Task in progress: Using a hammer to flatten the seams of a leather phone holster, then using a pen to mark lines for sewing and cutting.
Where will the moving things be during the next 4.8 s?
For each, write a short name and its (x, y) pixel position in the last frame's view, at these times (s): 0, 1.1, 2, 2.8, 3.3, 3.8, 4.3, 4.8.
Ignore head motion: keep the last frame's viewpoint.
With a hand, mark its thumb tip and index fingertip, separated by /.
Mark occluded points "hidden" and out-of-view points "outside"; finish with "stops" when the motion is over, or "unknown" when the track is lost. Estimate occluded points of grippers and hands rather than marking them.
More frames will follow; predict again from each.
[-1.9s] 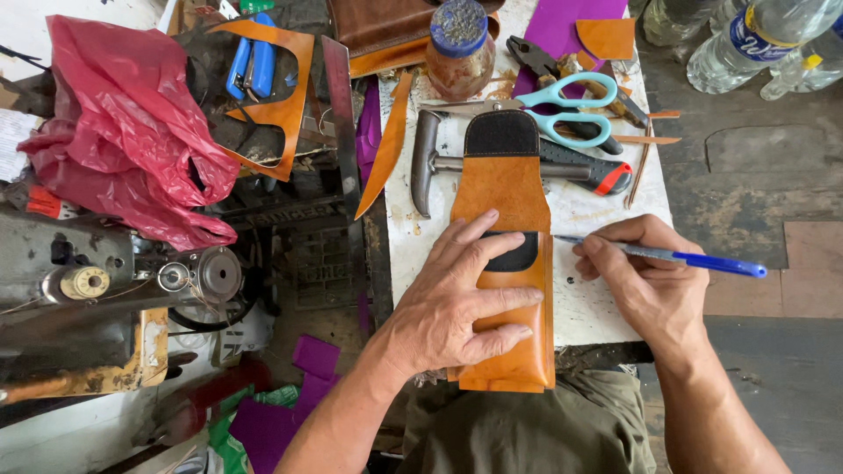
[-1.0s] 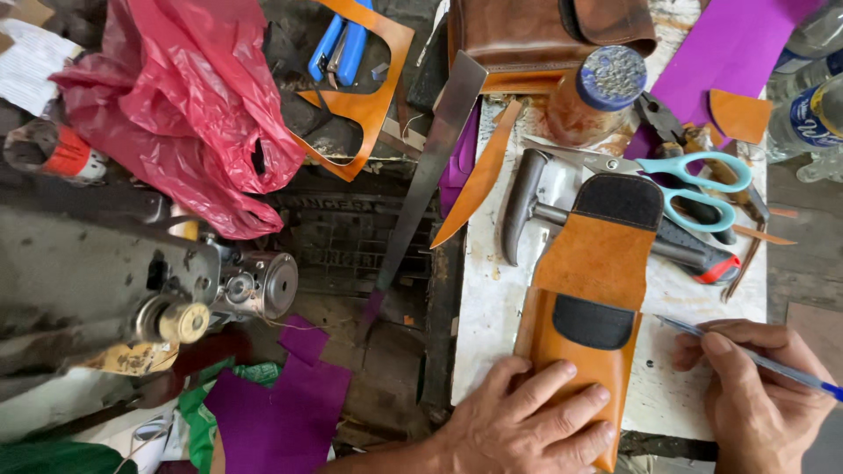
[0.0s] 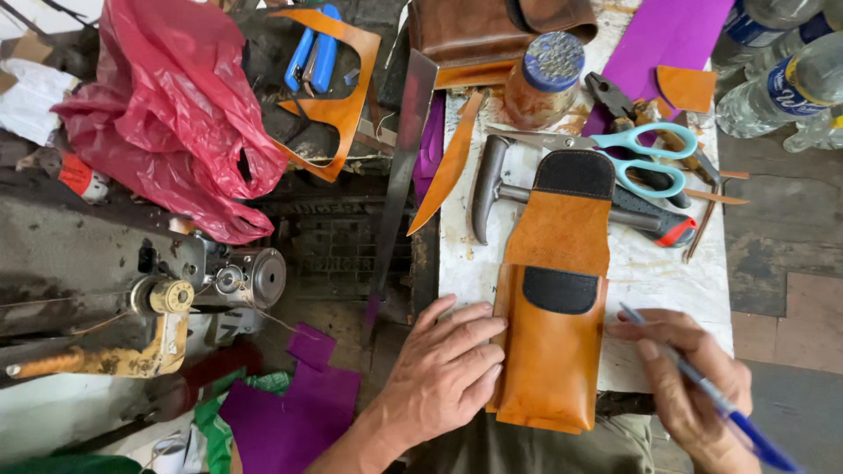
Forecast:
blue ballpoint pen: (709, 388) (627, 412) (618, 416) (607, 414) (605, 411) (631, 430) (616, 442) (616, 440)
left hand: (496, 358)/(496, 358) (488, 359)/(495, 349) (495, 363)/(497, 350) (492, 349)/(496, 342) (490, 349)/(491, 342) stops
right hand: (643, 344)/(636, 333) (598, 390)/(608, 364) (599, 389)/(608, 356) (593, 383)/(596, 361) (594, 389)/(592, 354) (598, 397)/(604, 360) (597, 404)/(595, 392) (592, 416)/(596, 388)

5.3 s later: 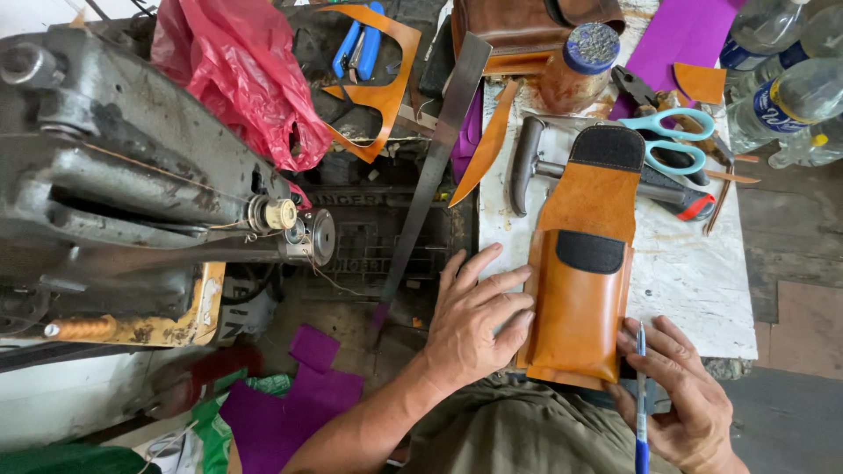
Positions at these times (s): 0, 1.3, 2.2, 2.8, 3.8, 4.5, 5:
tan leather phone holster: (584, 282) (584, 282) (584, 282) (584, 282) (584, 282) (611, 303) (619, 308)
blue ballpoint pen: (641, 402) (646, 402) (642, 398) (640, 397) (683, 398) (794, 297) (842, 364)
left hand: (529, 313)/(528, 305) (532, 307)/(532, 300) (525, 306)/(537, 293) (561, 313)/(570, 278) (595, 358)/(585, 280) (597, 335)/(535, 218) (605, 344)/(588, 270)
right hand: (609, 385)/(628, 357) (614, 385)/(633, 352) (611, 387)/(629, 353) (607, 389)/(629, 352) (643, 383)/(647, 337) (699, 257)/(744, 245) (742, 326)/(779, 302)

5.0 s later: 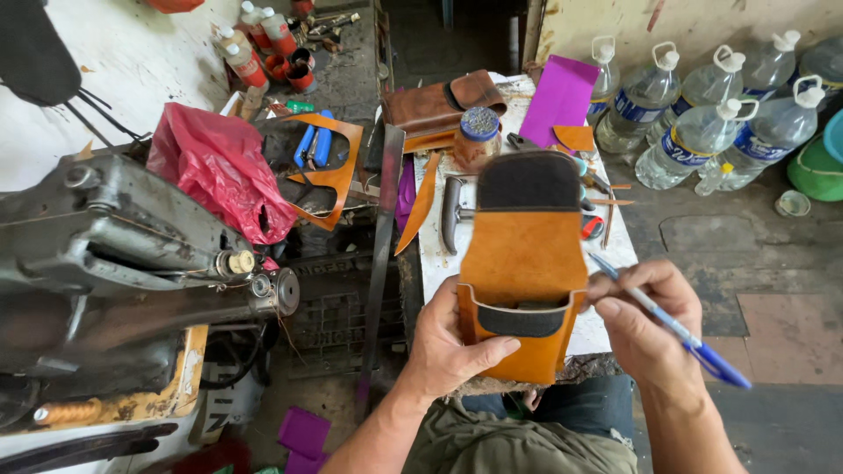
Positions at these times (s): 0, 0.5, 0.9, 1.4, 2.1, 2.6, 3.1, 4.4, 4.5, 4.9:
tan leather phone holster: (522, 313) (554, 307) (557, 302) (563, 304) (558, 309) (558, 307) (551, 310) (556, 296) (555, 296) (547, 281)
blue ballpoint pen: (672, 324) (689, 347) (693, 335) (691, 342) (688, 348) (691, 346) (681, 354) (675, 333) (675, 331) (666, 309)
left hand: (512, 343)/(493, 287) (527, 340)/(511, 271) (480, 311)/(497, 274) (497, 295)/(497, 276) (493, 294)/(497, 279) (496, 301)/(499, 277) (497, 293)/(496, 280) (495, 277)/(494, 270) (495, 273)/(496, 267) (493, 257)/(497, 260)
right hand: (605, 309)/(623, 286) (608, 299)/(644, 286) (618, 289)/(655, 277) (618, 292)/(659, 282) (616, 296)/(655, 288) (621, 296)/(660, 288) (613, 302)/(645, 293) (606, 281)/(640, 278) (605, 279)/(639, 276) (601, 263)/(630, 259)

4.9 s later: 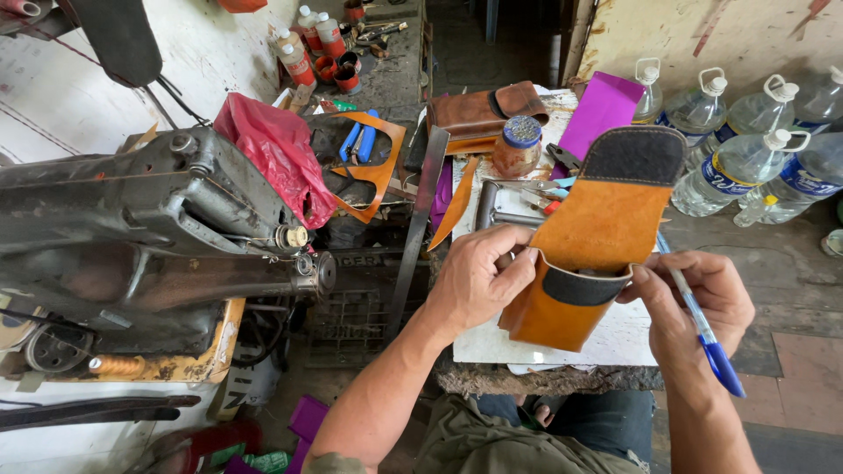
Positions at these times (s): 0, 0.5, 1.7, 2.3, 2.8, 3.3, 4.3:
tan leather phone holster: (580, 283) (574, 280) (548, 331) (546, 328) (546, 345) stops
blue ballpoint pen: (699, 320) (692, 305) (641, 328) (577, 422) stops
left hand: (530, 252)/(532, 256) (532, 245)/(532, 249) (514, 276)/(522, 242) (544, 234)/(555, 224) (540, 305)/(556, 298) (534, 311)/(549, 303) (549, 321)/(564, 314)
right hand: (636, 270)/(665, 268) (631, 260)/(658, 260) (591, 304)/(604, 292) (541, 439)/(552, 393) (539, 424)/(553, 391) stops

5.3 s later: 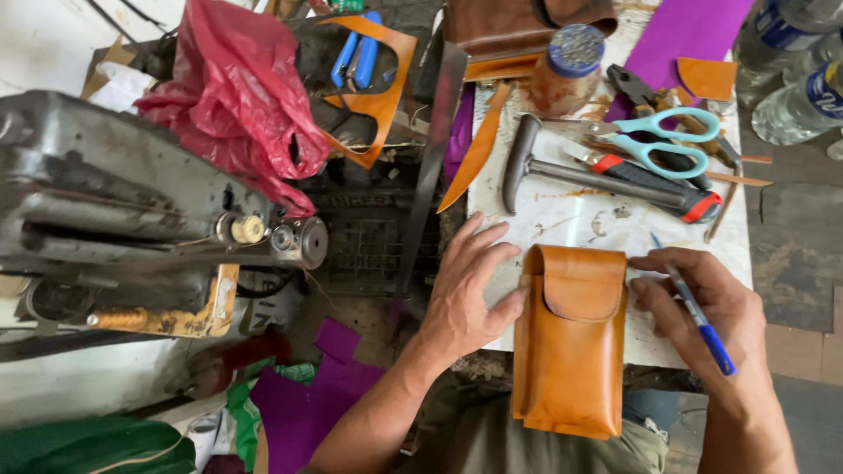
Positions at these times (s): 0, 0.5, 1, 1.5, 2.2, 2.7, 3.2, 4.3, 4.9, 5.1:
blue ballpoint pen: (693, 305) (703, 309) (704, 308) (706, 309) (708, 313) (709, 312) (760, 321) (730, 316) stops
left hand: (520, 287)/(516, 253) (514, 288)/(515, 239) (513, 286)/(518, 242) (515, 285)/(520, 251) (514, 287)/(523, 254) (514, 286)/(522, 255) (513, 284)/(525, 265) stops
right hand: (641, 284)/(648, 265) (645, 287)/(658, 267) (647, 283)/(659, 267) (653, 284)/(663, 269) (668, 289)/(661, 274) (663, 289)/(666, 274) (677, 297)/(674, 295) (657, 296)/(654, 300) stops

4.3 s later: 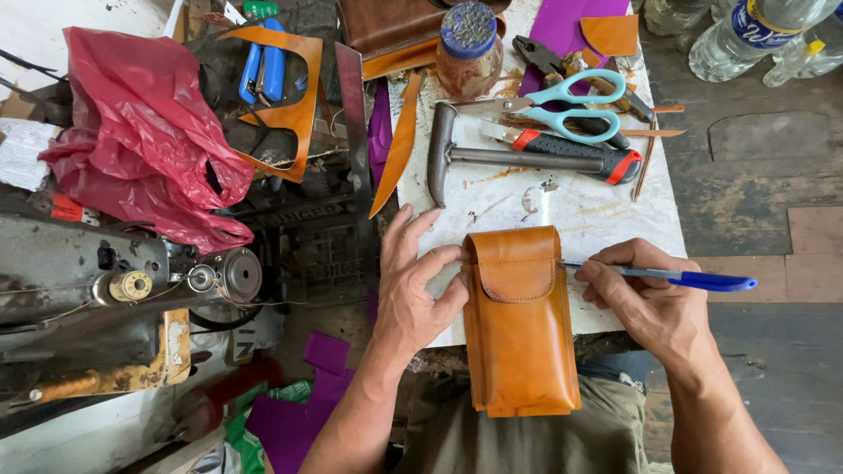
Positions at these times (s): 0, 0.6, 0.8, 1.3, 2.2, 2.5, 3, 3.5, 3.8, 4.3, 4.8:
left hand: (452, 278)/(463, 259) (450, 279)/(462, 259) (451, 279)/(462, 258) (451, 279)/(459, 255) (450, 282)/(450, 248) (451, 281)/(450, 249) (452, 280)/(448, 249) (456, 280)/(454, 239) (455, 276)/(456, 236) (466, 267)/(456, 226) (451, 273)/(453, 235)

